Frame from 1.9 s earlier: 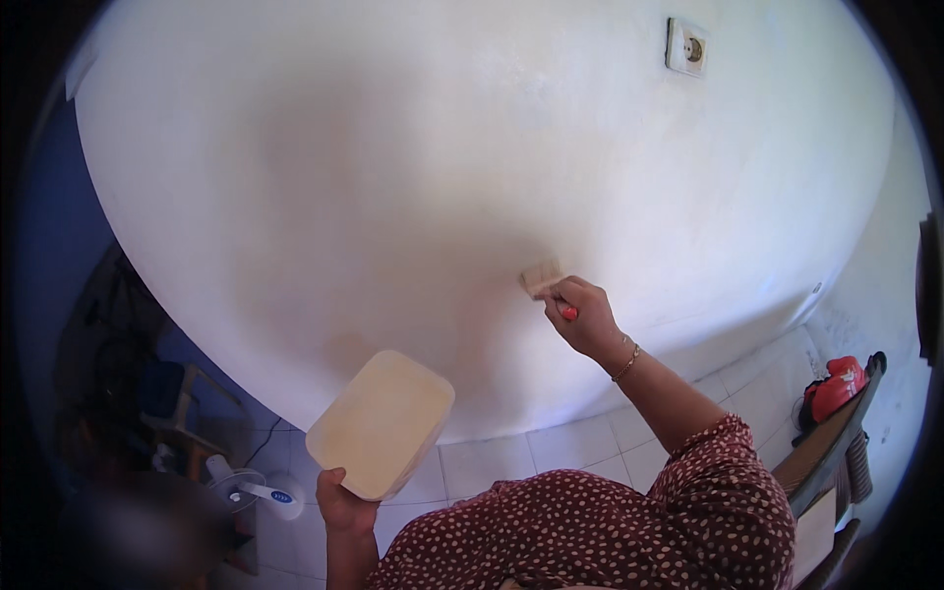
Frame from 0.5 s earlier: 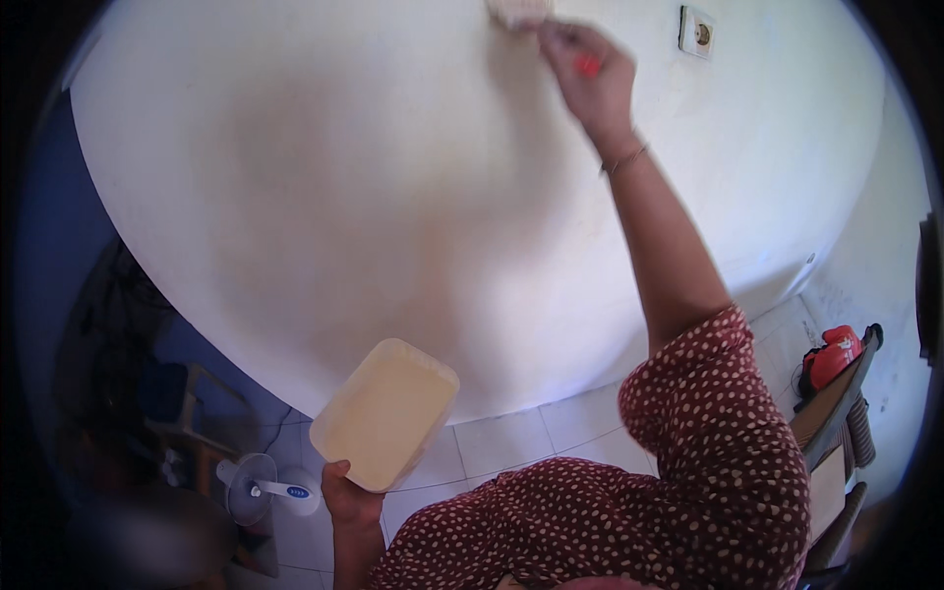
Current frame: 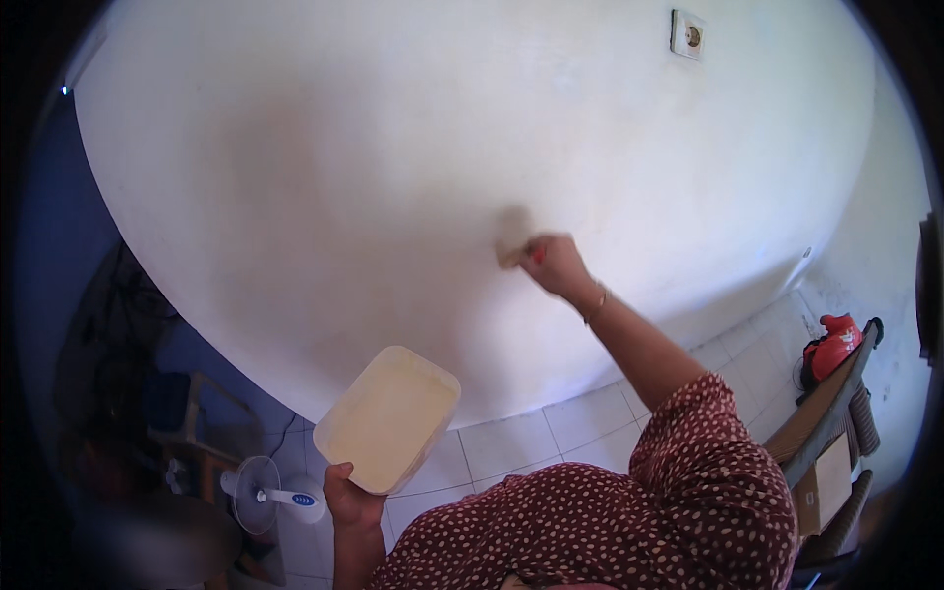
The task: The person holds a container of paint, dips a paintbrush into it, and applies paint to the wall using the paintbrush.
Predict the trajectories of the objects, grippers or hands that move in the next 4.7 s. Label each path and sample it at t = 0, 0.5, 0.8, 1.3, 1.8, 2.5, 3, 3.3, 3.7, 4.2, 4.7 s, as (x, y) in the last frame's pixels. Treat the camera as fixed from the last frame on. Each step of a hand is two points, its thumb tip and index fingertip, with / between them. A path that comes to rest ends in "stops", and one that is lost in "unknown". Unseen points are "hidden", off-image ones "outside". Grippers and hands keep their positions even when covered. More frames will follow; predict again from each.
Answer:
paintbrush with red-tipped handle: (522, 255) (518, 123) (551, 347) (688, 59) (610, 190) (560, 103) outside (524, 68) (536, 162) (522, 141) outside
left hand: (347, 464)/(358, 421) (350, 462)/(361, 419) (352, 464)/(361, 418) (351, 461)/(361, 418) (347, 462)/(353, 420) (361, 459)/(368, 418) (367, 460)/(371, 420) (367, 461)/(375, 418) (360, 468)/(367, 424) (352, 475)/(362, 432) (348, 473)/(357, 425)
right hand: (521, 257)/(527, 256) (521, 136)/(517, 122) (553, 339)/(556, 338) (708, 65)/(694, 58) (617, 194)/(617, 174) (571, 122)/(557, 99) outside (527, 86)/(523, 74) (537, 158)/(545, 158) (527, 151)/(515, 139) outside

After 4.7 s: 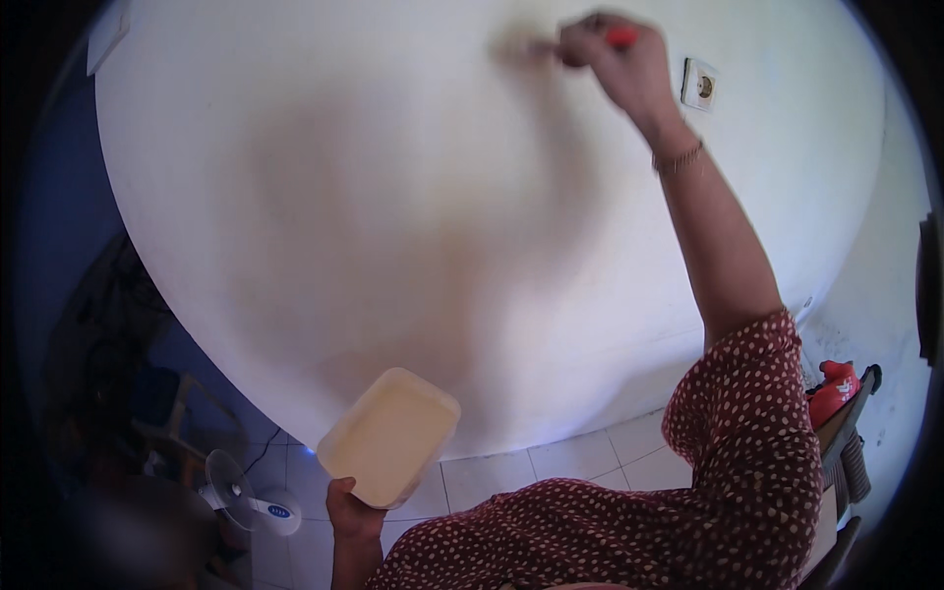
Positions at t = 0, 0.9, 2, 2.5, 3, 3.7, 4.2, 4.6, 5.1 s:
rectangular plastic paint container: (388, 438) (391, 434) (402, 433) (399, 446) (391, 447) (381, 451) (371, 448) (369, 443) (355, 437)
paintbrush with red-tipped handle: (565, 47) (563, 49) (548, 21) (500, 267) (448, 131) (475, 297) (485, 360) (597, 464) (580, 450)
left hand: (349, 481)/(361, 438) (352, 476)/(364, 439) (364, 476)/(373, 438) (362, 490)/(368, 454) (357, 490)/(366, 455) (348, 496)/(355, 459) (338, 491)/(346, 455) (330, 485)/(341, 445) (319, 477)/(332, 439)
right hand: (564, 42)/(566, 45) (565, 56)/(560, 51) (512, 7)/(510, 2) (487, 269)/(500, 273) (437, 150)/(435, 129) outside (487, 373)/(490, 373) (588, 448)/(593, 446) (577, 436)/(583, 436)

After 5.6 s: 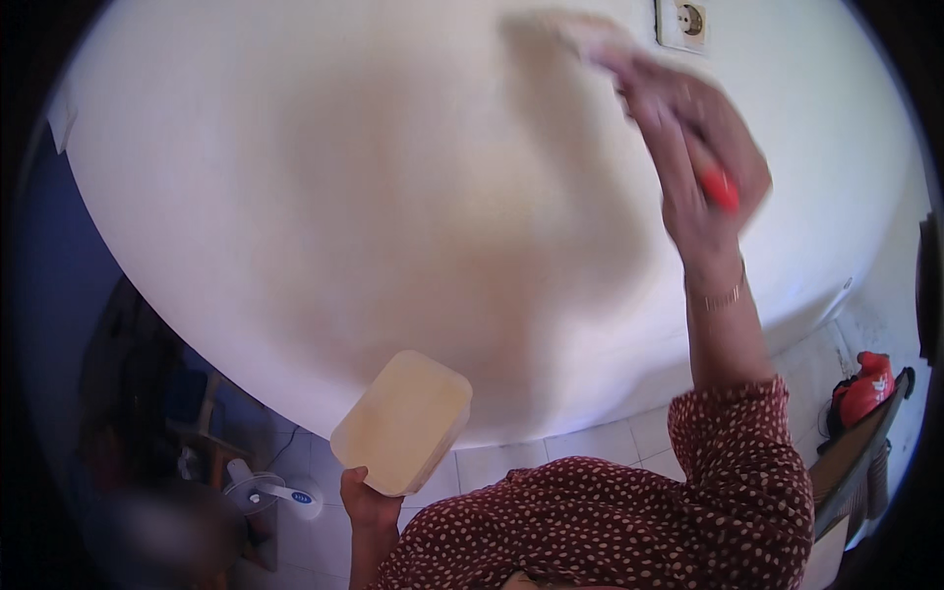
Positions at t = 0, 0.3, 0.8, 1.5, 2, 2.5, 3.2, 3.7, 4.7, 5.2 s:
paintbrush with red-tipped handle: (646, 100) (596, 156) (585, 179) (636, 285) (669, 18) (731, 83) (737, 57) (723, 79) (742, 118) (725, 103)
right hand: (635, 107)/(637, 86) (587, 184)/(586, 160) (585, 171)/(594, 180) (639, 270)/(641, 278) (671, 18)/(666, 20) (750, 68)/(728, 76) (768, 50)/(740, 53) (745, 61)/(722, 73) (742, 106)/(744, 125) (720, 109)/(724, 106)

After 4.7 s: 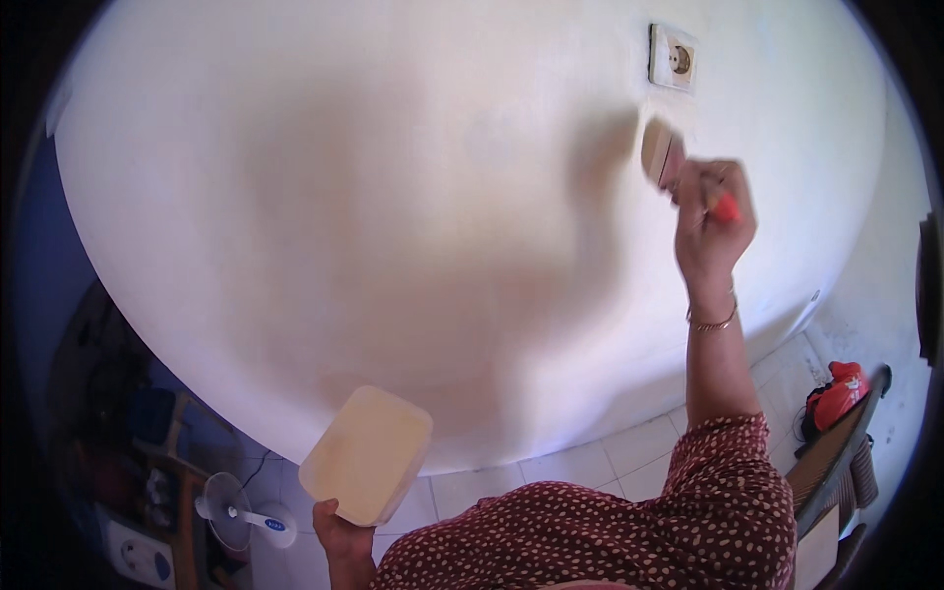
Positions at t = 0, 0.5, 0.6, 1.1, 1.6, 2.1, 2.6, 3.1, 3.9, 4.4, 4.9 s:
rectangular plastic paint container: (367, 456) (368, 455) (366, 459) (365, 454) (363, 456) (365, 457) (365, 459) (366, 467) (369, 471) (364, 476) (350, 479)
paintbrush with red-tipped handle: (684, 171) (671, 150) (686, 167) (740, 142) (611, 194) (612, 238) (545, 309) (584, 32) (560, 111) (526, 337) (491, 238)
left hand: (331, 500)/(341, 462) (333, 500)/(343, 461) (333, 500)/(343, 462) (331, 499)/(339, 459) (333, 500)/(339, 459) (333, 498)/(341, 461) (326, 501)/(336, 462) (328, 509)/(341, 472) (325, 513)/(342, 473) (320, 516)/(336, 479) (310, 516)/(327, 480)
right hand: (686, 160)/(687, 178) (665, 156)/(669, 154) (683, 173)/(685, 166) (742, 153)/(744, 147) (629, 210)/(629, 206) (636, 246)/(633, 244) (550, 316)/(548, 316) (581, 45)/(584, 53) (561, 117)/(570, 118) (526, 339)/(531, 334) (517, 260)/(496, 231)

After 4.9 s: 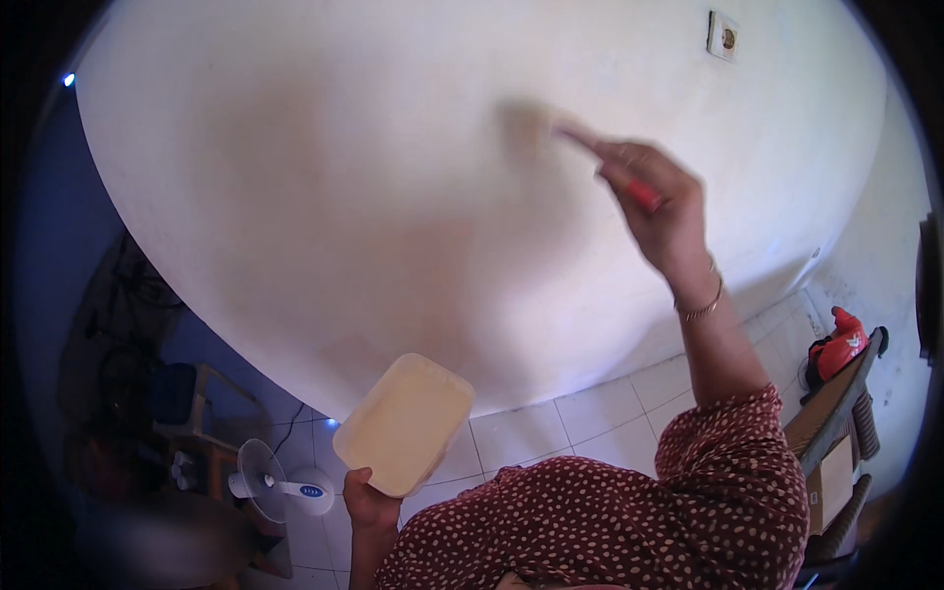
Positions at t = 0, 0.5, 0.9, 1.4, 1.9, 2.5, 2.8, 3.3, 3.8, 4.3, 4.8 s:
rectangular plastic paint container: (404, 423) (400, 418) (402, 411) (402, 418) (402, 420) (414, 408) (415, 402) (433, 389) (452, 375) (473, 360) (481, 358)
paintbrush with red-tipped handle: (587, 146) (552, 256) (561, 28) (501, 254) (486, 276) (612, 60) (577, 243) (639, 138) (680, 74) (705, 76) (741, 75)
left hand: (365, 470)/(376, 429) (363, 461)/(373, 423) (363, 453)/(377, 413) (367, 460)/(377, 423) (368, 462)/(377, 423) (375, 452)/(383, 412) (379, 445)/(387, 406) unknown
right hand: (608, 168)/(596, 138) (562, 277)/(556, 269) (548, 55)/(541, 24) (520, 269)/(499, 259) (506, 304)/(492, 297) (608, 90)/(610, 74) (590, 244)/(585, 240) (646, 152)/(648, 146) (688, 86)/(688, 87) (713, 90)/(710, 84) (746, 84)/(743, 83)

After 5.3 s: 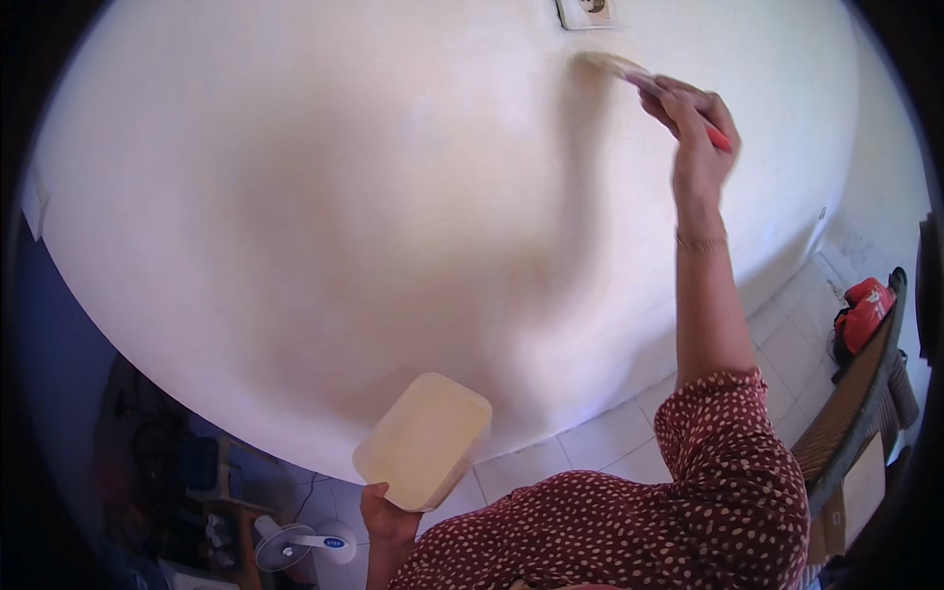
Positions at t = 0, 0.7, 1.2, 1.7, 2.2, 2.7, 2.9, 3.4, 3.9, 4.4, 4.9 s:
rectangular plastic paint container: hidden hidden (434, 433) (426, 439) (418, 447) (427, 448) (427, 452) (411, 455) (406, 458) (404, 467) (396, 476)
paintbrush with red-tipped handle: (659, 94) outside (721, 103) (652, 208) (605, 155) (622, 90) (653, 122) (584, 314) (515, 76) (555, 360) (495, 88)
right hand: (674, 104)/(668, 109) outside (738, 100)/(724, 86) (664, 198)/(656, 200) (633, 153)/(626, 151) (631, 92)/(623, 93) (662, 106)/(649, 109) (586, 315)/(581, 315) (519, 78)/(516, 91) (554, 346)/(556, 354) (458, 75)/(452, 77)

